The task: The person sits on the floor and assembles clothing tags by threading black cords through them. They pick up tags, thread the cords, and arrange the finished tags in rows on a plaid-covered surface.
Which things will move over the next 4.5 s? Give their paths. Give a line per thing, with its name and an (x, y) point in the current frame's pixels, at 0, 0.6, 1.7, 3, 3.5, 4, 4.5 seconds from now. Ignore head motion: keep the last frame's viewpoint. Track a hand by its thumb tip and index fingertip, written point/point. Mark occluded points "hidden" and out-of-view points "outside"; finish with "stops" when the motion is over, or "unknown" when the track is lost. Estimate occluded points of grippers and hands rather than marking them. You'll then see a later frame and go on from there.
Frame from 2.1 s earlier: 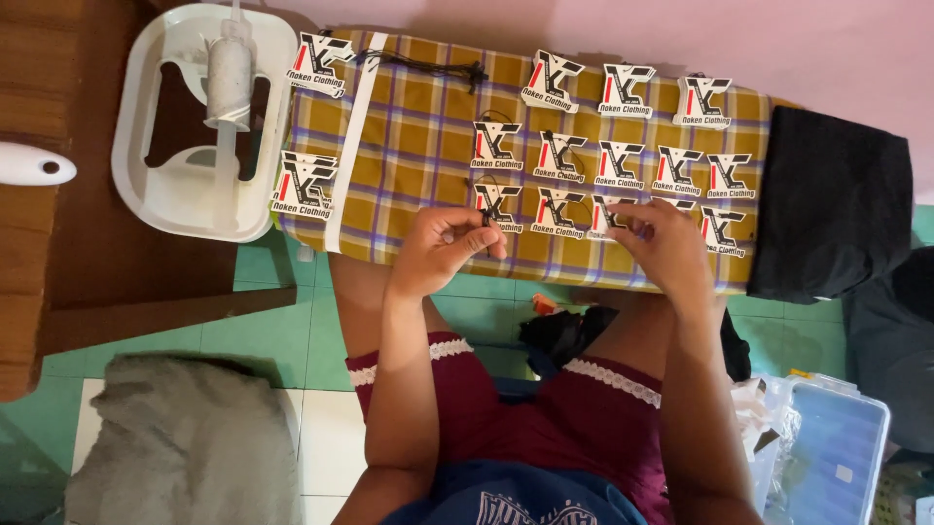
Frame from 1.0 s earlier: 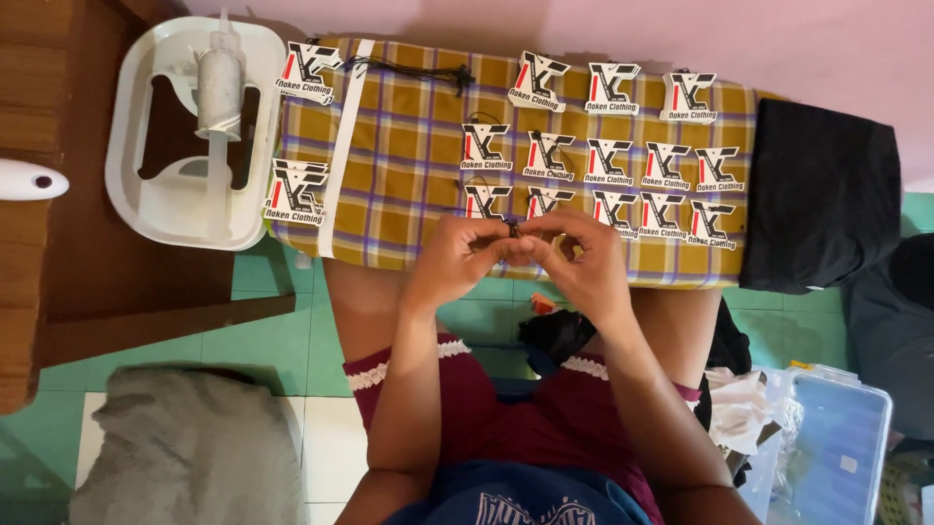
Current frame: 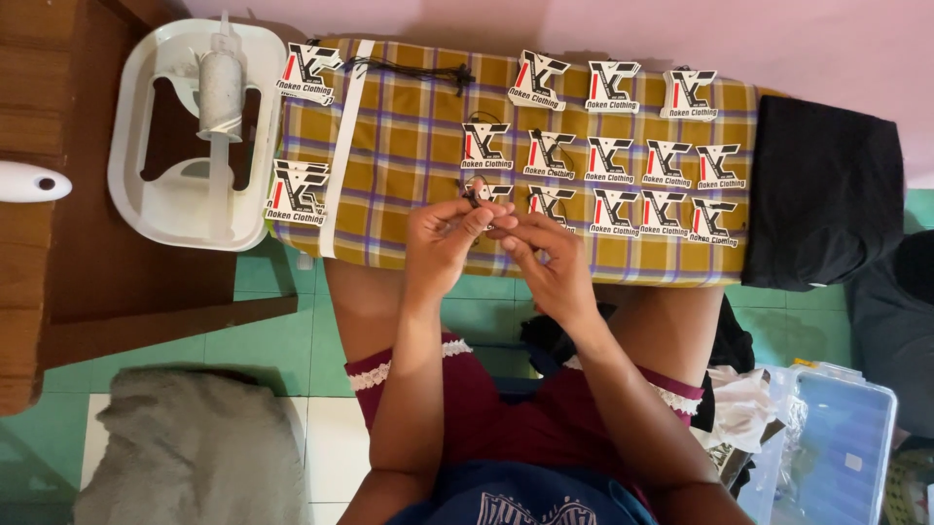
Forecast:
small bunch of black cords: (474, 200) (455, 193) (493, 246) (495, 244) (501, 233) (519, 246) (507, 244)
thin black cord: hidden (505, 262) (653, 223) (628, 226) (629, 230) stops
thin black cord: hidden hidden hidden hidden hidden (529, 257) (666, 208)
left hand: (499, 208)/(509, 210) (462, 198)/(478, 204) (513, 268)/(513, 274) (514, 265)/(513, 273) (522, 250)/(523, 259) (537, 262)/(526, 280) (524, 262)/(520, 279)
right hand: (500, 237)/(489, 235) (529, 315)/(527, 305) (682, 210)/(665, 211) (598, 237)/(609, 214) (594, 236)/(600, 215) (533, 266)/(536, 252) (687, 182)/(688, 188)

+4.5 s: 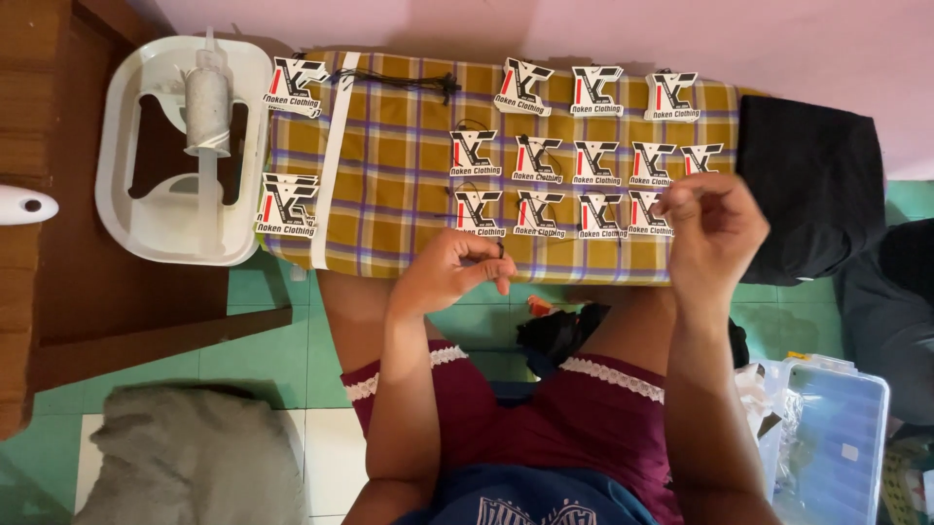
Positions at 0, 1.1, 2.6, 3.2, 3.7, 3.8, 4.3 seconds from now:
small bunch of black cords: (499, 249) (443, 238) (575, 314) (572, 339) (575, 331) (574, 329) (582, 291)
thin black cord: (654, 209) (607, 154) (599, 158) stops
thin black cord: hidden hidden (639, 285) (727, 202) (671, 205) stops
left hand: (516, 266)/(514, 283) (447, 255)/(452, 261) (589, 323)/(584, 340) (588, 352)/(583, 358) (591, 343)/(586, 351) (591, 343)/(587, 351) (593, 304)/(593, 318)
right hand: (673, 183)/(674, 189) (616, 152)/(614, 145) (671, 260)/(678, 252) (734, 195)/(741, 189) (679, 211)/(675, 205) (674, 215)/(670, 210) (616, 267)/(609, 246)

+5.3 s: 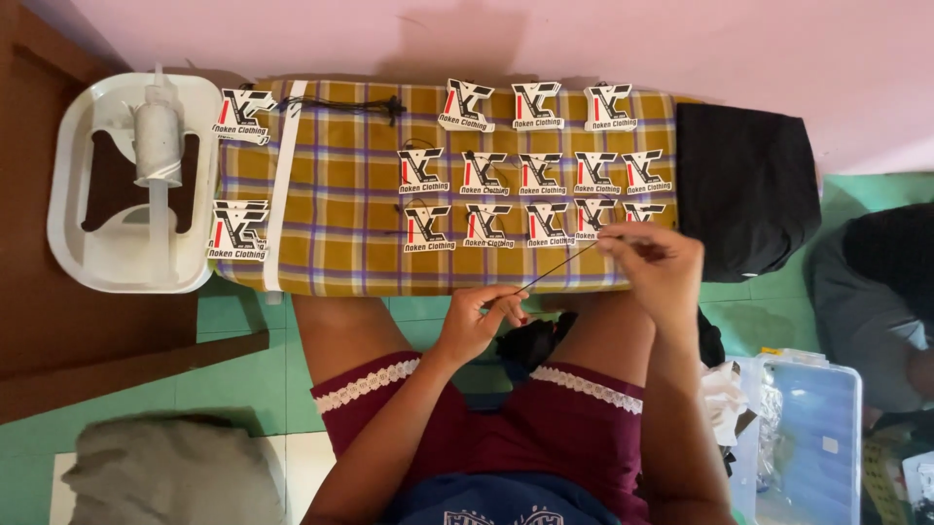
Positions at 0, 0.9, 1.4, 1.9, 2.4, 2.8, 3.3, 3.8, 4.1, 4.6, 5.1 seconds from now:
thin black cord: (559, 265) (552, 257) (599, 221) (639, 150) (598, 154) (584, 143) stops
thin black cord: hidden hidden (510, 274) (516, 270) (516, 270) (516, 270) (502, 230) (622, 189) (654, 137) (643, 147) (641, 147)
left hand: (517, 298)/(526, 296) (504, 293)/(513, 287) (481, 278)/(488, 269) (471, 282)/(476, 301) (479, 286)/(480, 303) (480, 278)/(486, 289) (469, 224)/(480, 218) (481, 230)/(490, 227) (415, 206)/(384, 178) (397, 207)/(376, 183) (377, 212)/(372, 191)
right hand: (586, 243)/(594, 233) (603, 224)/(603, 214) (616, 219)/(614, 209) (666, 143)/(651, 136) (611, 154)/(616, 148) (591, 188)/(583, 164) (571, 217)/(556, 223) (674, 152)/(649, 169) (690, 138)/(674, 134) (662, 155)/(672, 145) (586, 168)/(585, 160)

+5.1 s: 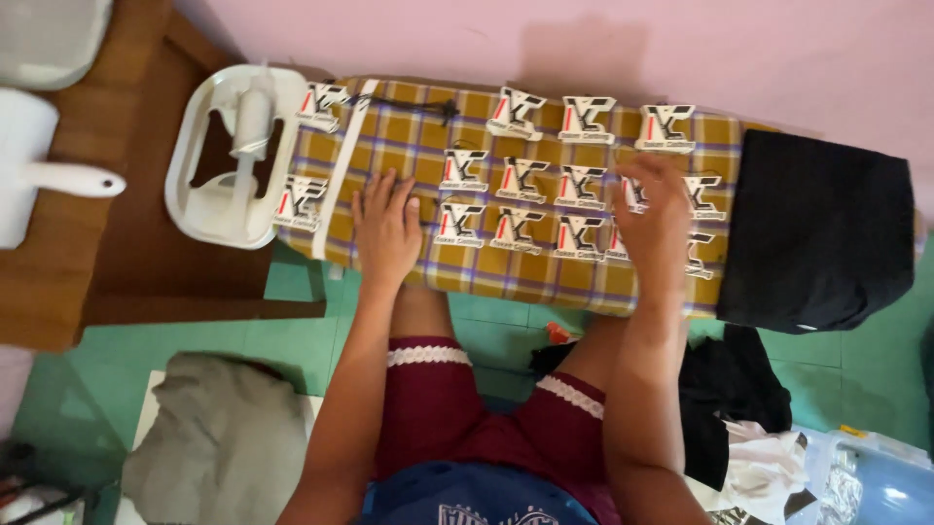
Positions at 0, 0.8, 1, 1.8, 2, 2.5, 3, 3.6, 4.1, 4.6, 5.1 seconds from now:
white logo clothing tag: (460, 225) (460, 225) (460, 225) (459, 222) (458, 221) (403, 197) (453, 205) stops
left hand: (413, 201)/(412, 182) (428, 227)/(424, 230) (428, 227)/(425, 232) (467, 233)/(424, 218) (464, 236)/(430, 221) (407, 210)/(391, 191) (460, 213)/(457, 203) (470, 224)/(472, 210) (463, 221)/(464, 198) (455, 217)/(466, 207) (442, 207)/(459, 201)
right hand: (615, 183)/(613, 174) (438, 248)/(440, 226) (432, 251)/(433, 227) (480, 214)/(480, 213) (484, 212)/(484, 212) (487, 230)/(485, 224) (488, 212)/(488, 211) (486, 214)/(490, 213) (477, 211)/(480, 211) (465, 213)/(476, 196) (469, 213)/(478, 211)

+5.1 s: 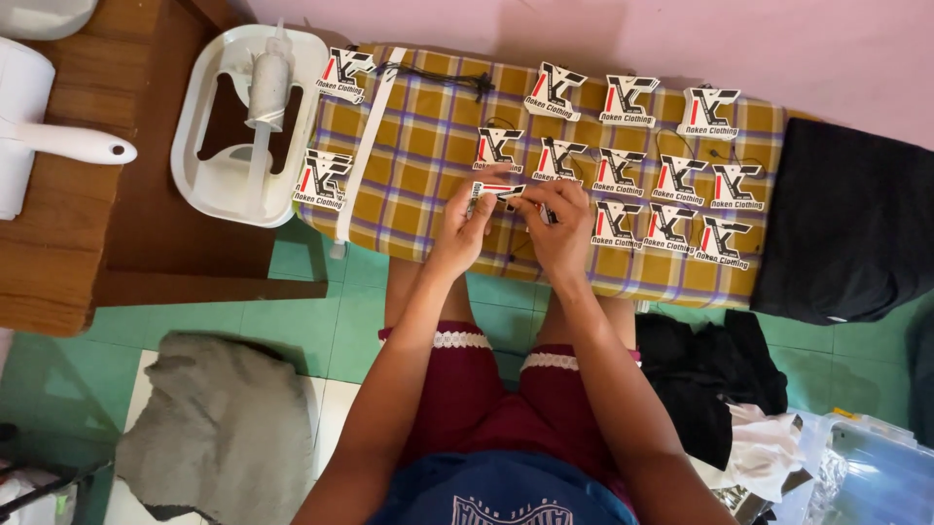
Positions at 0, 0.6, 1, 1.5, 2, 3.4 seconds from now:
white logo clothing tag: (496, 194) (494, 196) (490, 202) (489, 200) (461, 188) (401, 212)
thin black cord: (509, 204) (508, 206) (508, 209) (508, 206) (491, 217) hidden
left hand: (492, 191)/(508, 185) (499, 199)/(505, 200) (504, 209)/(510, 200) (503, 202)/(507, 178) (475, 184)/(472, 170) (394, 208)/(383, 210)
right hand: (512, 198)/(521, 195) (506, 201)/(518, 198) (505, 206)/(512, 192) (507, 204)/(514, 196) (494, 216)/(502, 213) (417, 141)/(419, 130)

